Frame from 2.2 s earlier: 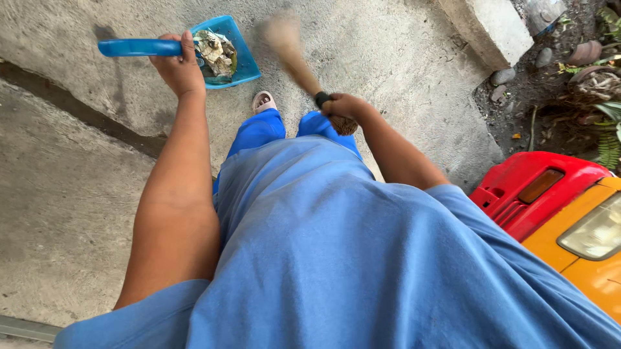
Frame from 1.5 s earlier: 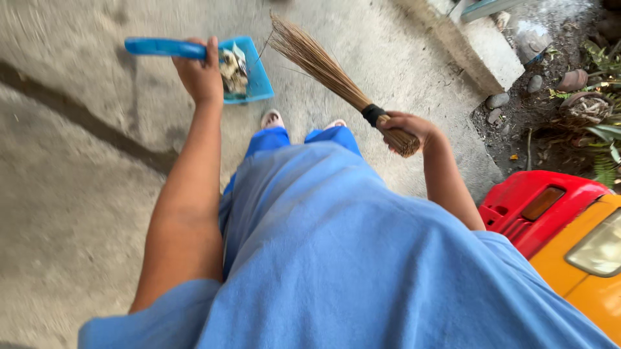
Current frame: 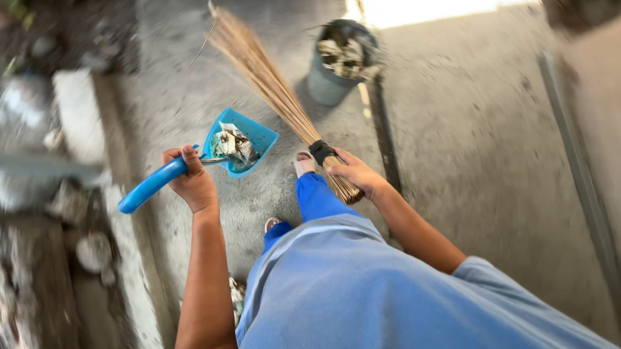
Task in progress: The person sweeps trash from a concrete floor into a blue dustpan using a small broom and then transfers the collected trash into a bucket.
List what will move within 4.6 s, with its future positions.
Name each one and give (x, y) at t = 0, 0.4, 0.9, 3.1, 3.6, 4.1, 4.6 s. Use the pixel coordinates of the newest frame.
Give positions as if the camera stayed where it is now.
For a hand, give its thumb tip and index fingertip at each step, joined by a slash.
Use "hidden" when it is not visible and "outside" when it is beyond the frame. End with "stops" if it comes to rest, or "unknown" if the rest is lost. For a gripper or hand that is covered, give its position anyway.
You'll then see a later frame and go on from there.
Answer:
blue long-handled dustpan: (236, 144) (291, 145) (309, 174) hidden (398, 37) (391, 37) (400, 26)
short stick broom: (286, 111) (365, 123) (354, 186) (411, 144) (406, 158) (416, 157) (388, 141)
small clump of paper and leaf trash: (233, 144) (289, 145) (302, 174) hidden (390, 64) (390, 69) hidden
left hand: (190, 147)/(191, 157) (252, 109)/(247, 115) (292, 124)/(282, 132) unknown
right hand: (330, 170)/(326, 151) (341, 212)/(366, 192) (347, 255)/(369, 234) (403, 207)/(423, 188) (401, 206)/(416, 188) (408, 210)/(426, 189) (389, 194)/(404, 175)

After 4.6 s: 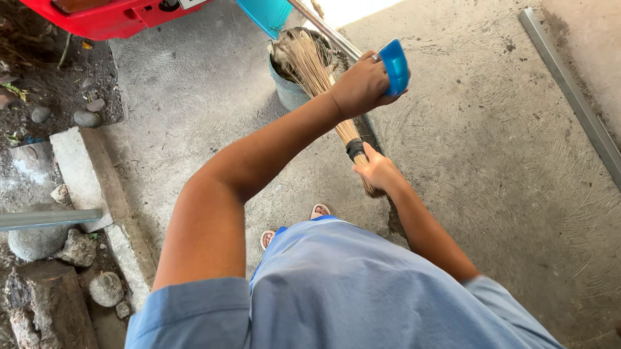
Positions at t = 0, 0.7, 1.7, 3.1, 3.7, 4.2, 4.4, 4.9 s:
blue long-handled dustpan: (270, 12) (227, 113) (261, 186) stops
short stick broom: (338, 118) (341, 123) (246, 168) (227, 75) (193, 64) (200, 28) outside outside
gray-green bucket: (296, 73) (296, 73) (296, 73) (296, 73) (296, 73) (299, 58) stops
left hand: (404, 93)/(395, 88) (274, 80)/(266, 85) (234, 164)/(226, 168) (251, 91)/(222, 71) (170, 70)/(112, 22) (177, 22)/outside outside outside
right hand: (356, 170)/(368, 145) (370, 195)/(382, 167) (276, 181)/(277, 189) (304, 112)/(295, 110) (318, 103)/(317, 101) (303, 116)/(301, 123) (314, 107)/(310, 108) (324, 57)/(321, 54)

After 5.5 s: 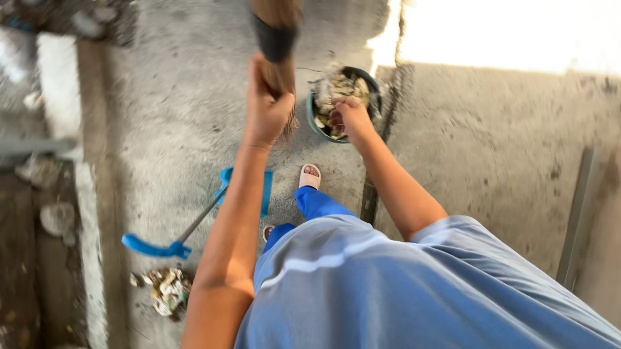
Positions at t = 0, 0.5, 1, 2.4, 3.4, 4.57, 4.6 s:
blue long-handled dustpan: (231, 189) (231, 189) (231, 189) (205, 331) (212, 334) (212, 346) (213, 347)
short stick broom: (278, 60) (236, 173) (223, 198) (148, 341) (108, 330) outside outside
left hand: (287, 95)/(272, 55) (235, 168)/(234, 146) (153, 231)/(122, 234) outside outside outside outside
right hand: (339, 104)/(334, 104) (257, 187)/(251, 178) (251, 213)/(258, 214) (171, 332)/(175, 320) (121, 327)/(128, 316) outside outside

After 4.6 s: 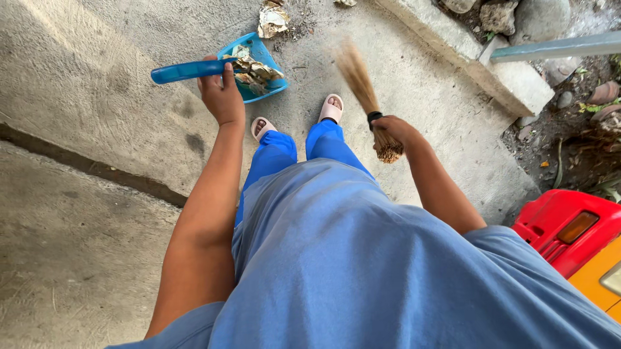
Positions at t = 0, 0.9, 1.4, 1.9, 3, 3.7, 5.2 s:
blue long-handled dustpan: (247, 68) (224, 83) (223, 81) (235, 42) (232, 31) (218, 47) (208, 54)
short stick broom: (367, 102) (342, 106) (317, 118) (380, 47) (309, 26) (353, 46) (316, 58)
pile of crumpled paper and dry leaves: (254, 68) (254, 68) (226, 86) (237, 44) (225, 41) stops
left hand: (227, 64)/(214, 56) (201, 75)/(188, 68) (191, 68)/(180, 62) (200, 26)/(187, 19) (210, 26)/(194, 17) (189, 41)/(176, 35) (188, 52)/(172, 44)
right hand: (371, 124)/(372, 126) (349, 137)/(352, 131) (341, 146)/(343, 140) (377, 82)/(385, 81) (325, 59)/(328, 54) (355, 81)/(361, 78) (354, 87)/(349, 69)

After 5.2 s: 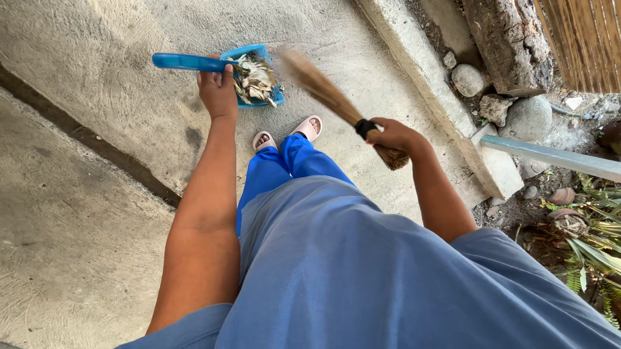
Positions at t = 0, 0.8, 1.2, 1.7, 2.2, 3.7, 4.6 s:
blue long-handled dustpan: (247, 75) (238, 76) (198, 77) (183, 74) (186, 70) (326, 153) (355, 277)
short stick broom: (342, 107) (315, 132) (313, 151) (252, 161) (287, 111) (315, 252) (313, 329)
pile of crumpled paper and dry leaves: (254, 78) (237, 80) (194, 83) (175, 83) (181, 75) (327, 167) (356, 295)
left hand: (229, 67)/(216, 56) (214, 65)/(208, 56) (179, 69)/(175, 58) (172, 67)/(165, 54) (168, 63)/(161, 52) (308, 112)/(309, 101) (364, 248)/(369, 239)
right hand: (369, 143)/(367, 124) (330, 170)/(335, 156) (302, 174)/(309, 173) (258, 197)/(266, 183) (279, 141)/(283, 139) (295, 303)/(299, 283) outside/(294, 343)

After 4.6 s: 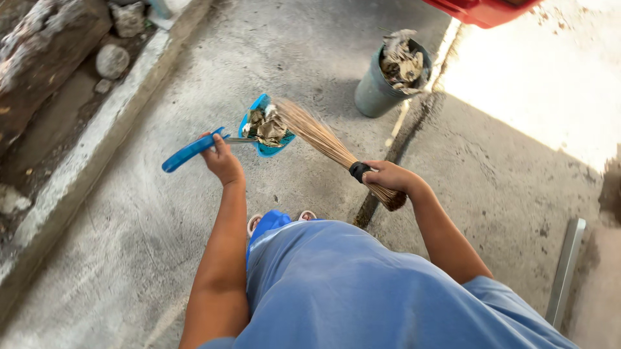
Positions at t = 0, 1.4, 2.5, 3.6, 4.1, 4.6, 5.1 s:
blue long-handled dustpan: (262, 128) (282, 61) (366, 28) outside outside outside outside
short stick broom: (336, 152) (365, 155) (408, 108) (452, 83) (438, 105) (440, 113) hidden
pile of crumpled paper and dry leaves: (266, 126) (288, 69) (358, 49) outside outside (457, 5) (457, 5)
left hand: (215, 136)/(208, 133) (235, 13)/(231, 13) outside outside (465, 74)/(466, 62) (461, 92)/(468, 84) (455, 89)/(460, 77)
right hand: (366, 179)/(362, 165) (381, 171)/(370, 177) (427, 103)/(417, 98) (473, 83)/(463, 76) (452, 93)/(436, 94) stops

